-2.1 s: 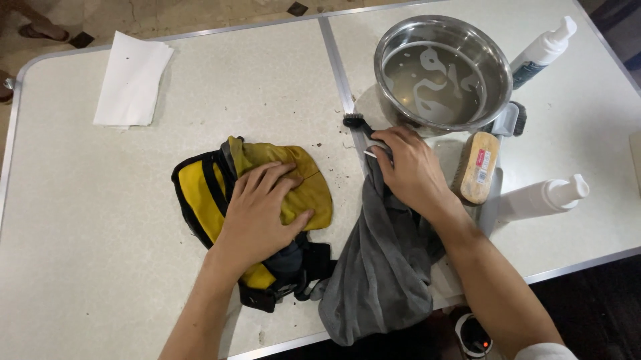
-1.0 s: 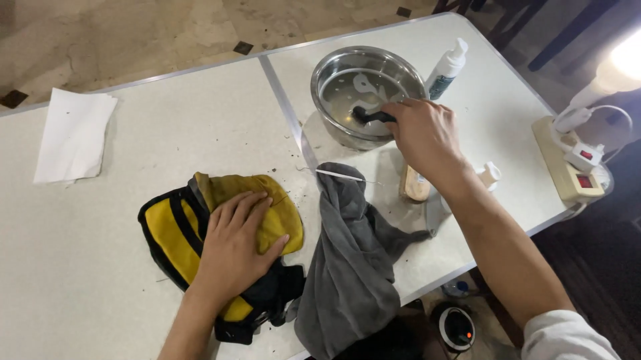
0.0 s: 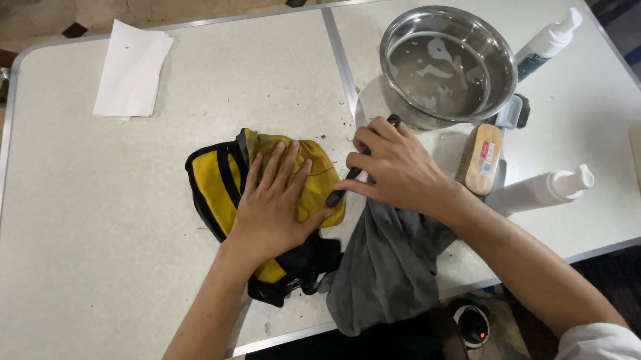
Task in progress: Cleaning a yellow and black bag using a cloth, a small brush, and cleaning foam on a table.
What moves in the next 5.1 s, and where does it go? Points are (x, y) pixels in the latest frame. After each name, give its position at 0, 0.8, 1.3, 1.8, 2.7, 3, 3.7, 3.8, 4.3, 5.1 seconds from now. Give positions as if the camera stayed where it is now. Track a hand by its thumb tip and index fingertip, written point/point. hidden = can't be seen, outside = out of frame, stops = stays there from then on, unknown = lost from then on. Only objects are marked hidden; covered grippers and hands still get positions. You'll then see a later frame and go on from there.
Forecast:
small black brush: (363, 162) (352, 163) (358, 170) (365, 170) (363, 156) (357, 165) (383, 151) (370, 180) (369, 162) (403, 135)
right hand: (335, 189)/(358, 166) (331, 191)/(346, 170) (338, 190)/(350, 175) (342, 184)/(347, 173) (335, 166)/(342, 158) (329, 179)/(332, 167) (356, 156)/(362, 147) (344, 194)/(345, 186) (346, 175)/(348, 164) (388, 136)/(387, 128)

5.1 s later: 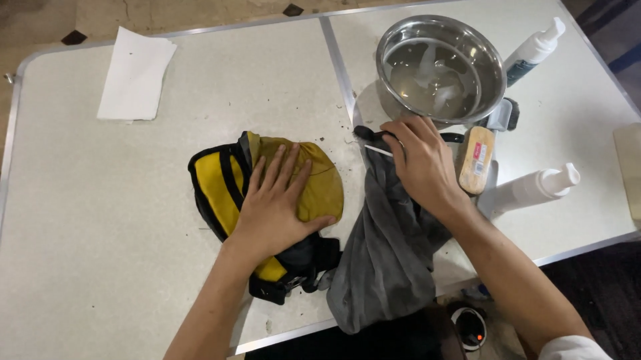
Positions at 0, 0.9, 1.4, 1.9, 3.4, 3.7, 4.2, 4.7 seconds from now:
small black brush: (401, 137) (420, 140) stops
gray cloth: (385, 254) (374, 250) (380, 240) (375, 250) (382, 258) (389, 271) (385, 256) (383, 253)
left hand: (338, 220)/(311, 159) (335, 222)/(311, 165) (336, 223)/(310, 163) (331, 222)/(311, 165) (333, 226)/(310, 168) (340, 223)/(312, 169) (330, 214)/(324, 169) (332, 214)/(324, 165)
right hand: (386, 138)/(385, 131) (341, 194)/(336, 186) (412, 189)/(421, 180) (329, 193)/(330, 185) (343, 186)/(339, 174) (347, 212)/(343, 209) (340, 179)/(335, 171) (336, 179)/(329, 173)

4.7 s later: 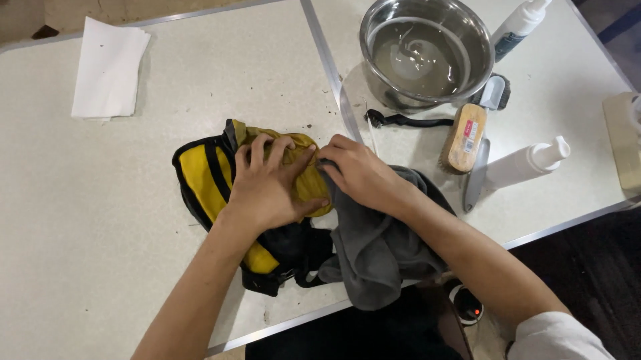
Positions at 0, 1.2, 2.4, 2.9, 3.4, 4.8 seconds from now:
gray cloth: (376, 238) (379, 239) (382, 245) (386, 252) (380, 241) (381, 250)
left hand: (322, 202)/(312, 152) (323, 207)/(312, 152) (324, 210)/(314, 151) (325, 213)/(314, 152) (327, 223)/(312, 151) (327, 222)/(315, 150)
right hand: (324, 165)/(317, 160) (324, 173)/(316, 171) (332, 189)/(325, 192) (330, 204)/(325, 204) (324, 176)/(316, 175) (323, 207)/(312, 208)

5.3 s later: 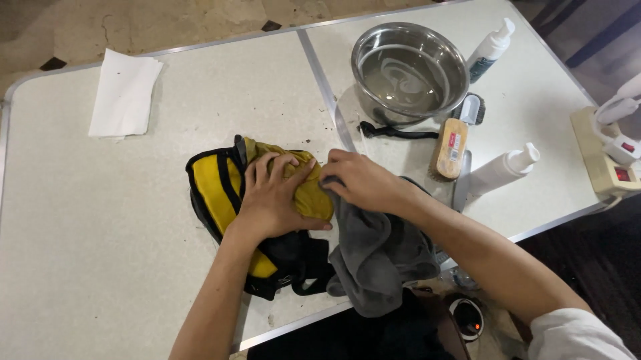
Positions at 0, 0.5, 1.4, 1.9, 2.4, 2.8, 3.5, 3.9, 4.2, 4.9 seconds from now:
plain white foam pump bottle: (502, 170) (502, 170) (502, 170) (502, 170) (502, 170) (502, 170) (502, 170) (502, 170) (535, 176) (350, 194)
left hand: (327, 227)/(314, 163) (329, 227)/(315, 165) (327, 227)/(314, 165) (329, 227)/(315, 164) (326, 226)/(316, 164) (329, 226)/(314, 164) (318, 198)/(322, 179) (312, 202)/(312, 201) (326, 210)/(310, 164) (322, 217)/(304, 165)
right hand: (327, 187)/(323, 184) (327, 200)/(322, 203) (331, 205)/(324, 205) (330, 182)/(327, 182) (327, 190)/(324, 187) (323, 200)/(311, 195) (452, 183)/(467, 164) (495, 179)/(547, 149) (533, 172)/(569, 147) (345, 209)/(325, 170)

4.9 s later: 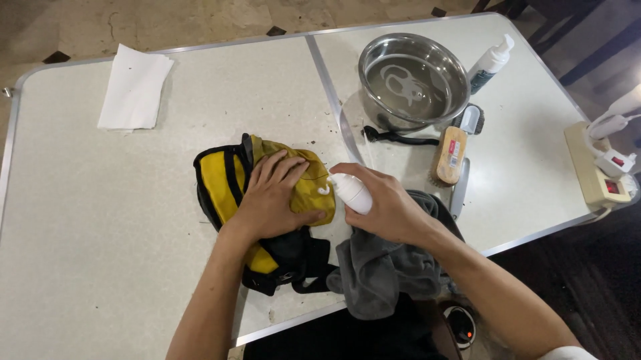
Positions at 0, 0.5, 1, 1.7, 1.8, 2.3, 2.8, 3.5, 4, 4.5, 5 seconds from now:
gray cloth: (386, 260) (386, 260) (386, 260) (386, 260) (386, 260) (378, 251) (373, 252) (369, 245) (375, 259) (375, 257) (386, 265)
plain white foam pump bottle: (353, 193) (360, 195) (365, 180) (431, 154) stops
right hand: (347, 208)/(330, 170) (354, 213)/(335, 164) (351, 194)/(346, 142) (421, 149)/(472, 112) (396, 180)/(415, 146) (339, 189)/(330, 172) (321, 190)/(317, 189) (318, 184)/(312, 184) (327, 209)/(318, 212) (333, 201)/(325, 200) (361, 216)/(355, 213)

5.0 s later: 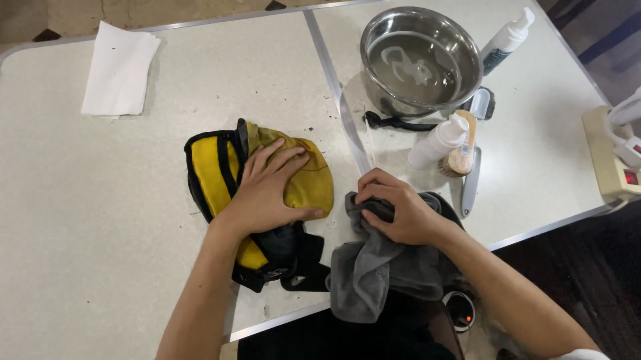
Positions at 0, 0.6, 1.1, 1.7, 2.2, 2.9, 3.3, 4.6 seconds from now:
gray cloth: (386, 260) (384, 246) (387, 238) (376, 236) (376, 240) (376, 240) (376, 238) (375, 243)
left hand: (325, 215)/(308, 161) (304, 198)/(308, 154) (311, 202)/(306, 151) (266, 183)/(279, 146) (246, 191)/(249, 153) (240, 169)/(236, 159) (299, 166)/(297, 138) (323, 209)/(309, 158)
right hand: (360, 210)/(353, 206) (330, 198)/(320, 172) (345, 180)/(338, 174) (317, 182)/(316, 178) (321, 184)/(312, 177) (320, 181)/(316, 178) (320, 183)/(314, 173) (332, 182)/(319, 179)

